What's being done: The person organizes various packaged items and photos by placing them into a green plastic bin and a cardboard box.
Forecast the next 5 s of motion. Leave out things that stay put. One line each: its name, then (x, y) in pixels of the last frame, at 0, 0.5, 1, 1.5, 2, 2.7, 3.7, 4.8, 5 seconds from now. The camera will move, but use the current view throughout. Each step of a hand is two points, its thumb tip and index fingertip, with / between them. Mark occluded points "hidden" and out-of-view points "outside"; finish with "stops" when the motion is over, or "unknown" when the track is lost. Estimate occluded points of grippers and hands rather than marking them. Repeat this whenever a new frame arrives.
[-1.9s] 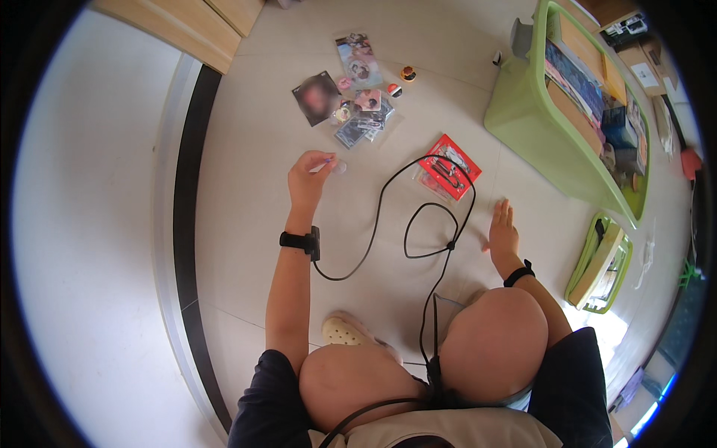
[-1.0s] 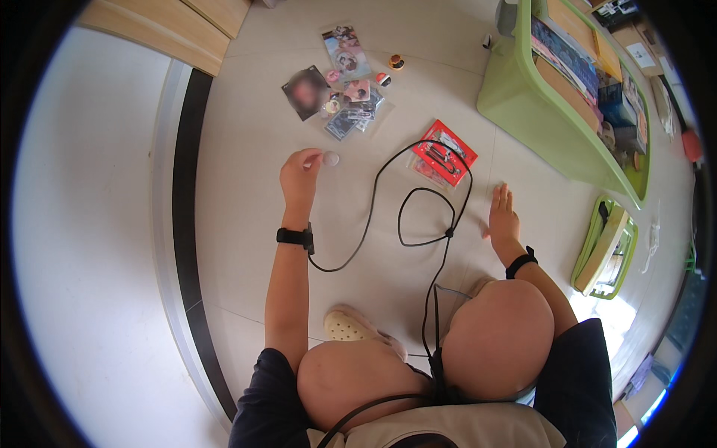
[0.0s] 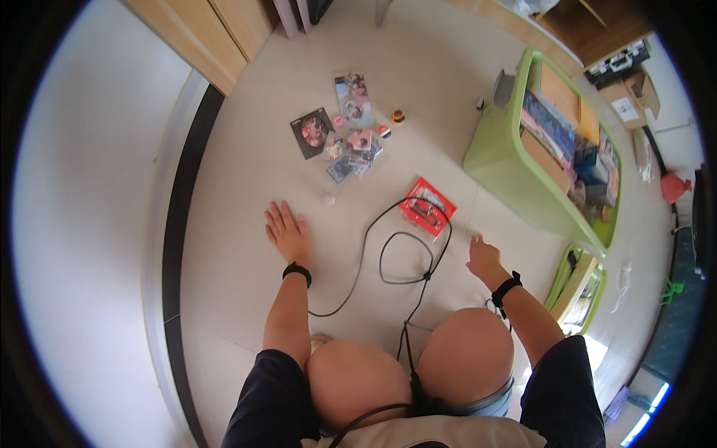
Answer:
small yellow and brown toy: (398, 115) (398, 115) (386, 131) (376, 134) (350, 137) (429, 394) hidden hidden hidden
small red and white toy: (384, 131) (384, 131) (384, 131) (364, 136) (340, 142) (413, 395) hidden hidden hidden
left hand: (302, 215)/(283, 202) (295, 218)/(280, 204) (287, 221)/(274, 206) unknown
right hand: (473, 267)/(480, 236) (401, 131)/(390, 108) (384, 138)/(381, 123) (374, 140)/(370, 131) (341, 142)/(340, 129) (420, 413)/(428, 376) unknown

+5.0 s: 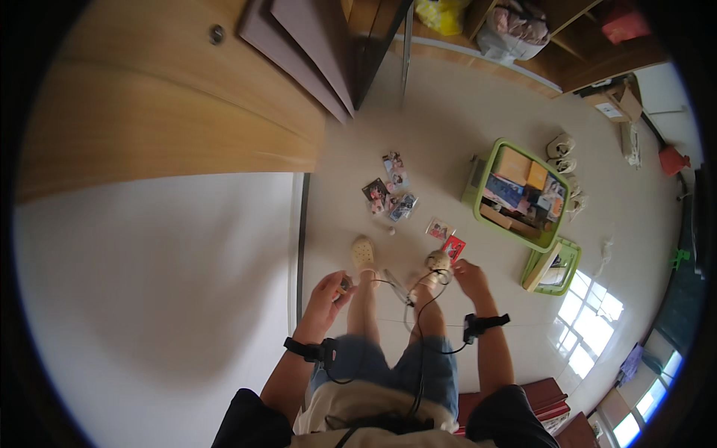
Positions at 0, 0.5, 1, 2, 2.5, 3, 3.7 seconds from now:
small yellow and brown toy: (344, 284) (375, 246) (376, 245) (369, 236) (375, 236) hidden hidden
small red and white toy: hidden (372, 254) (372, 250) (371, 244) (374, 243) (383, 245) (392, 245)
pink photo card in clear sleeve: (400, 198) (400, 198) (371, 207) (415, 204) (408, 214) (386, 247) (389, 241)
left hand: (340, 276)/(347, 274) (370, 242)/(374, 242) (370, 244)/(374, 244) (368, 233)/(370, 234) (369, 232)/(376, 232) (384, 229)/(385, 233) (391, 231)/(390, 234)
right hand: (457, 271)/(456, 268) (388, 201)/(391, 198) (373, 203)/(378, 198) (411, 202)/(414, 201) (405, 214)/(407, 213) (395, 232)/(392, 235) (438, 216)/(441, 212)

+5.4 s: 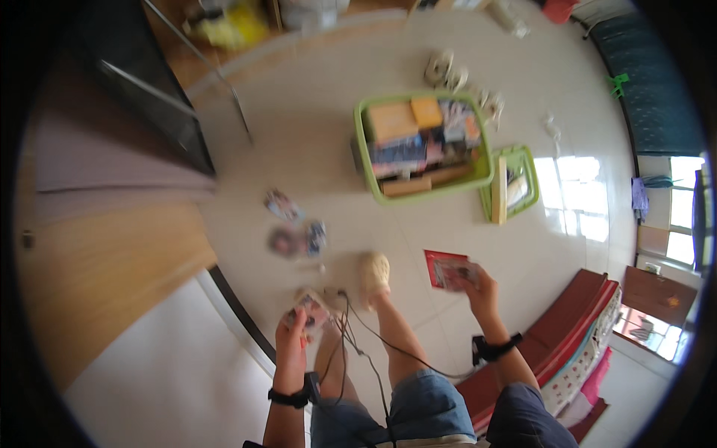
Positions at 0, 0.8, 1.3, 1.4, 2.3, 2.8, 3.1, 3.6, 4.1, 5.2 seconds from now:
beige illustrated card in clear sleeve: (456, 274) hidden hidden hidden hidden hidden hidden hidden (684, 171) (658, 307)

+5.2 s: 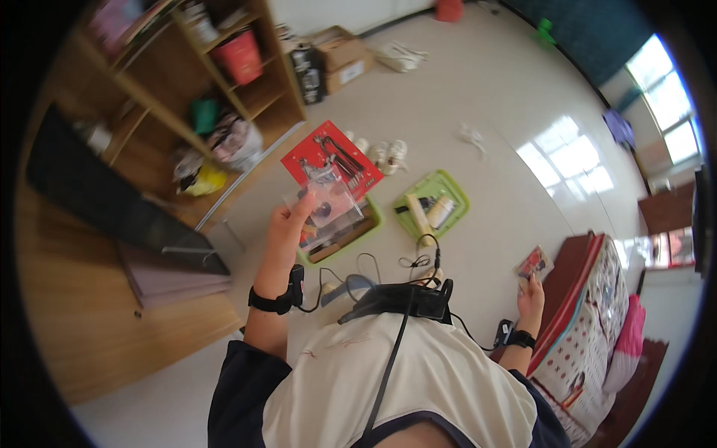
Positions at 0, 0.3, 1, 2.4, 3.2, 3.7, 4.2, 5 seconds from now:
small yellow and brown toy: hidden hidden hidden hidden (345, 31) (346, 28) (320, 36) (315, 40)
small red and white toy: hidden hidden (549, 63) outside (344, 25) (344, 23) (345, 32) (337, 28)
pink photo card in clear sleeve: (328, 204) (506, 155) (557, 62) outside (334, 28) (335, 25) (336, 37) (328, 34)
beige illustrated card in clear sleeve: (534, 265) (589, 228) (584, 79) outside (337, 32) (350, 14) (331, 32) (349, 20)
red illustrated packet: (332, 164) (490, 132) (548, 55) (393, 1) (327, 44) stops
left hand: (311, 198)/(320, 211) (499, 146)/(496, 163) (552, 54)/(553, 61) outside (335, 29)/(335, 29) (334, 28)/(336, 28) (337, 37)/(338, 38) (330, 33)/(330, 34)
right hand: (534, 276)/(532, 269) (589, 240)/(588, 229) (575, 61)/(567, 64) outside (327, 32)/(328, 32) (341, 21)/(341, 25) (321, 32)/(318, 32) (341, 27)/(339, 31)

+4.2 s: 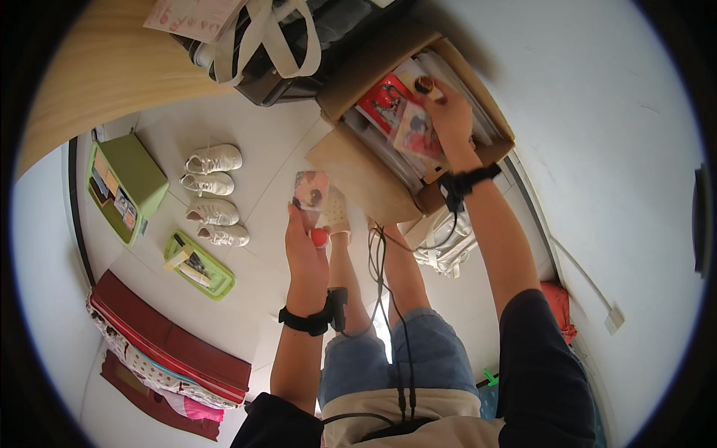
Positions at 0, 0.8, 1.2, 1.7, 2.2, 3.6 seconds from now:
small yellow and brown toy: (426, 86) (416, 69) (416, 69) (416, 69) (416, 69) hidden
small red and white toy: (319, 236) (361, 195) (443, 122) (429, 83) (414, 90) hidden
pink photo card in clear sleeve: (311, 190) (338, 149) (306, 161) (319, 177) (314, 220) outside
beige illustrated card in clear sleeve: (419, 132) (400, 250) (431, 166) (438, 123) (422, 155) outside
left hand: (289, 207)/(306, 196) (321, 171)/(346, 156) (299, 177)/(309, 166) (311, 193)/(322, 186) (306, 239)/(319, 229) outside
right hand: (419, 96)/(433, 82) (366, 212)/(365, 190) (426, 126)/(441, 117) (424, 87)/(440, 81) (410, 103)/(432, 109) outside

